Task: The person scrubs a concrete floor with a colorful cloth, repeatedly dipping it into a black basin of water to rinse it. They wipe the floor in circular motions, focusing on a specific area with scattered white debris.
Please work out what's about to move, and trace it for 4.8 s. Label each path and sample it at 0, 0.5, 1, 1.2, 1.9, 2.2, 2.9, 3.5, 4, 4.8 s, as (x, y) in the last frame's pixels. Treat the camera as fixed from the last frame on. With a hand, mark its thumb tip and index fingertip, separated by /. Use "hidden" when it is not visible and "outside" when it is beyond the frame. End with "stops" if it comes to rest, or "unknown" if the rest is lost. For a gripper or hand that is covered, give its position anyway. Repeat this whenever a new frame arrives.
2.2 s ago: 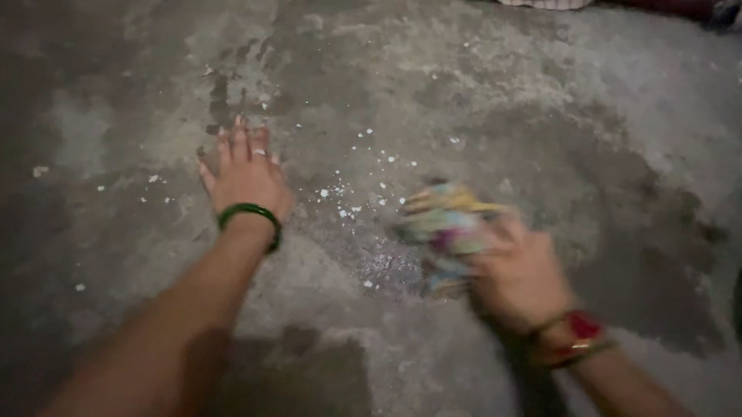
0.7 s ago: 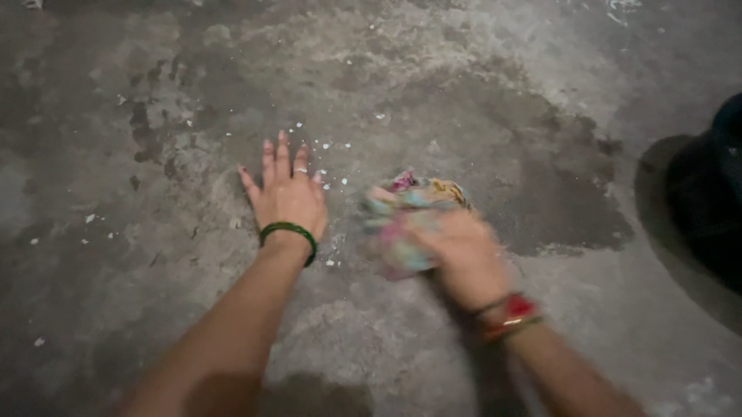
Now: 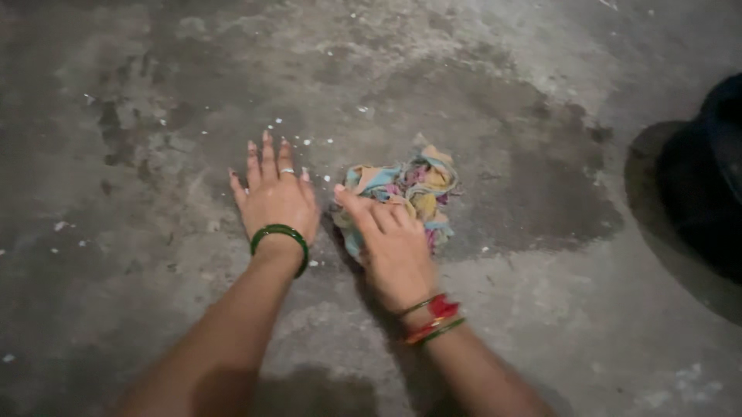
multicolored cloth rag: (400, 195) (582, 188) (472, 202) (600, 193) (550, 184) (457, 178) (555, 149) (594, 137) (485, 83) (480, 75)
left hand: (303, 176)/(281, 142) (306, 177)/(284, 142) (302, 177)/(282, 141) (303, 177)/(284, 140) (301, 176)/(285, 139) (297, 175)/(281, 137) (405, 135)/(397, 99) (410, 97)/(394, 69) stops
right hand: (380, 245)/(360, 201) (575, 218)/(582, 187) (516, 220)/(500, 195) (601, 245)/(627, 222) (578, 235)/(584, 178) (424, 193)/(431, 179) (529, 155)/(544, 139) (619, 178)/(620, 154) (517, 91)/(507, 87) (513, 82)/(506, 83)

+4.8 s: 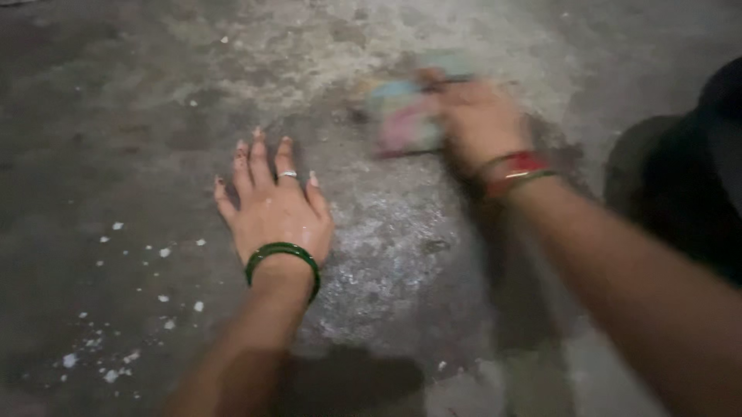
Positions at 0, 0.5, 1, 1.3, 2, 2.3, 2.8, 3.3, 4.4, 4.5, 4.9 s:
multicolored cloth rag: (412, 112) (403, 70) (540, 67) (388, 58) (515, 156) (506, 120) (526, 192) (531, 134) (380, 237) (366, 173) (330, 291)
left hand: (309, 183)/(281, 141) (315, 183)/(286, 139) (312, 181)/(283, 139) (312, 185)/(285, 142) (305, 187)/(278, 147) (320, 198)/(291, 157) (308, 192)/(278, 153) (297, 193)/(267, 153) (243, 231)/(219, 184) (248, 234)/(226, 186) (235, 248)/(215, 196)
right hand: (455, 118)/(446, 118) (384, 112)/(353, 79) (529, 80)/(554, 60) (339, 103)/(329, 67) (524, 200)/(530, 165) (537, 118)/(530, 85) (538, 238)/(541, 194) (549, 160)/(555, 123) (389, 245)/(379, 210) (390, 164)/(380, 138) (339, 346)/(320, 311)

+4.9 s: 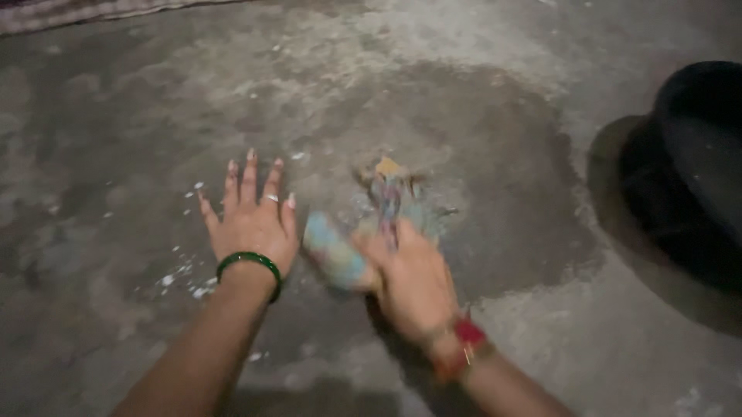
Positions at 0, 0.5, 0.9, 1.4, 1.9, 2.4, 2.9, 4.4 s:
multicolored cloth rag: (365, 232) (331, 198) (322, 307) (315, 314) (295, 192) (277, 207) (294, 328) (353, 233)
left hand: (289, 201)/(275, 161) (278, 228)/(272, 185) (250, 269)/(245, 220) (205, 282)/(188, 230) (220, 271)/(200, 226) (220, 272)/(201, 229) (190, 303)/(174, 257) (282, 278)/(262, 241)
right hand: (371, 276)/(357, 247) (351, 199)/(333, 180) (347, 313)/(304, 286) (314, 365)/(271, 329) (307, 210)/(310, 181) (298, 223)/(274, 161) outside/(226, 388) (362, 255)/(358, 199)

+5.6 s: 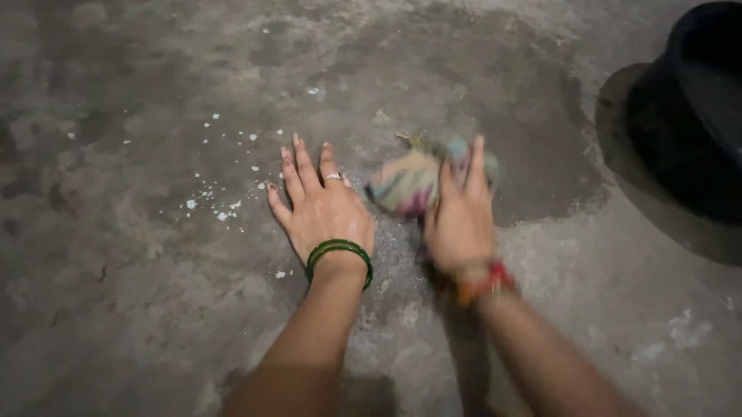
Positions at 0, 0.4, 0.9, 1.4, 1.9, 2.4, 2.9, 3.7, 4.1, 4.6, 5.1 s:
multicolored cloth rag: (423, 180) (520, 162) (473, 186) (455, 250) (473, 258) (565, 212) (567, 203) (594, 157) outside (741, 139) (730, 139)
left hand: (341, 185)/(323, 148) (349, 194)/(326, 155) (389, 179)/(370, 135) (392, 190)/(374, 149) (390, 185)/(374, 145) (375, 195)/(373, 155) (370, 195)/(372, 159) (397, 180)/(384, 138) outside outside/(735, 116) (706, 148)/(696, 110)
right hand: (436, 202)/(448, 152) (549, 162)/(535, 148) (476, 226)/(445, 192) (486, 280)/(458, 275) (474, 283)/(437, 294) (563, 243)/(524, 229) (591, 232)/(544, 219) (640, 165)/(598, 134) outside (664, 190)/(675, 148) (694, 183)/(698, 143)

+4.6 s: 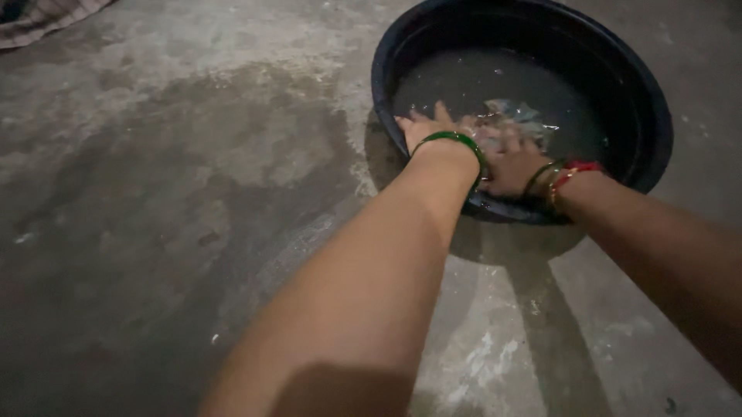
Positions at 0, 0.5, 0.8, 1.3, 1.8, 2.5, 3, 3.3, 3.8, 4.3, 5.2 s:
multicolored cloth rag: (499, 127) (497, 128) (490, 142) (504, 127) (499, 131) (572, 52) (577, 48) (579, 41) (616, 52) (601, 0) (381, 110)
left hand: (487, 152)/(471, 115) (466, 150)/(451, 113) (460, 152)/(459, 125) (474, 165)/(445, 131) (492, 111)/(467, 120) (501, 18)/(543, 28) outside outside/(537, 5) (667, 101)/(679, 22) outside outside/(348, 23)
right hand: (474, 190)/(472, 144) (494, 175)/(488, 132) (500, 170)/(479, 147) (482, 183)/(488, 128) (487, 169)/(487, 153) outside (632, 12)/(555, 33) outside/(588, 9) (634, 6)/outside outside/(575, 7) outside/(357, 85)

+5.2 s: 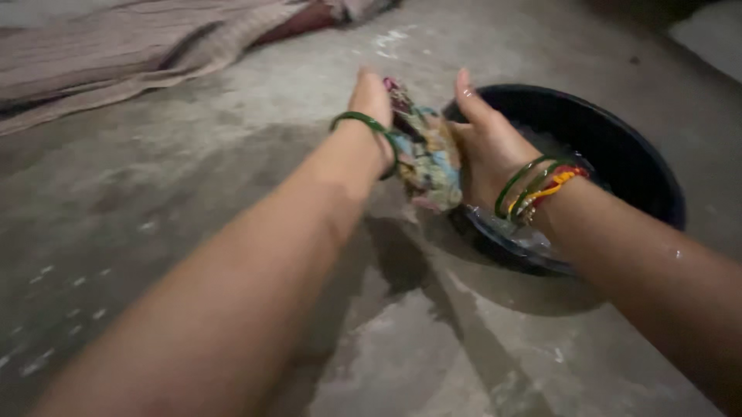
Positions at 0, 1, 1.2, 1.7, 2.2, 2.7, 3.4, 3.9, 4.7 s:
multicolored cloth rag: (424, 151) (148, 300) (166, 289) (229, 236) (323, 216) (130, 273) (122, 274) (315, 193) (258, 233)
left hand: (376, 64)/(407, 90) (110, 299)/(97, 266) (103, 295)/(91, 260) (87, 297)/(87, 265) (90, 295)/(86, 267) (83, 298)/(83, 273) (87, 311)/(79, 272) (88, 301)/(83, 271) (89, 305)/(85, 272)
right hand: (457, 72)/(410, 131) (136, 360)/(133, 285) (200, 311)/(171, 280) (210, 255)/(204, 244) (358, 220)/(350, 189) (165, 292)/(131, 272) (127, 303)/(102, 286) (294, 218)/(311, 190) (241, 274)/(255, 250)

